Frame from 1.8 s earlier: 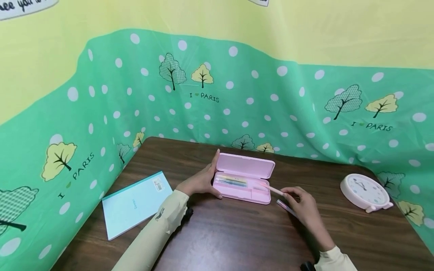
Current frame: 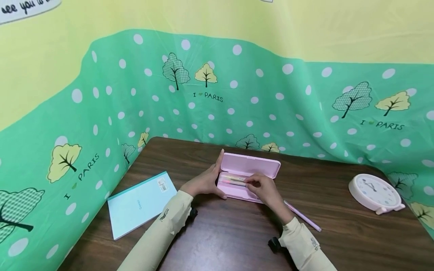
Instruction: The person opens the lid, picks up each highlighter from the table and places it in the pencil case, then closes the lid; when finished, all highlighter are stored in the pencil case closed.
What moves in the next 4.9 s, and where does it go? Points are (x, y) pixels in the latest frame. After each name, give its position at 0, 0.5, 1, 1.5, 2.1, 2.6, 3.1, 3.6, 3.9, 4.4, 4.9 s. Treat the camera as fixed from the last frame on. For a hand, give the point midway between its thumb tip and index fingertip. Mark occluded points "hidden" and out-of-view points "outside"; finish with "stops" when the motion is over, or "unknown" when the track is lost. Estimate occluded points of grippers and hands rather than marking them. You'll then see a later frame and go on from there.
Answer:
lilac-pink highlighter: (302, 216) (302, 216) (302, 216) (302, 216) (302, 216) (299, 216) (303, 212) (301, 206) (292, 193) (259, 177) (237, 177)
right hand: (253, 185) (263, 182) (291, 191) (330, 214) (328, 225) (324, 228) (328, 222) (327, 215) (317, 200) (281, 183) (259, 179)

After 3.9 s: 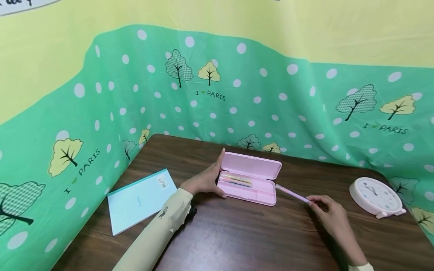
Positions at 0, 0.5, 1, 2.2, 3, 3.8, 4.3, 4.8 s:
lilac-pink highlighter: (294, 195) (261, 177) (239, 177) (241, 179) (241, 179) (241, 179) hidden hidden
left hand: (233, 173) (232, 172) (232, 172) (233, 173) (234, 174) (235, 183) stops
right hand: (318, 202) (282, 184) (260, 180) (279, 179) (285, 172) (281, 179) (279, 188) (277, 189)

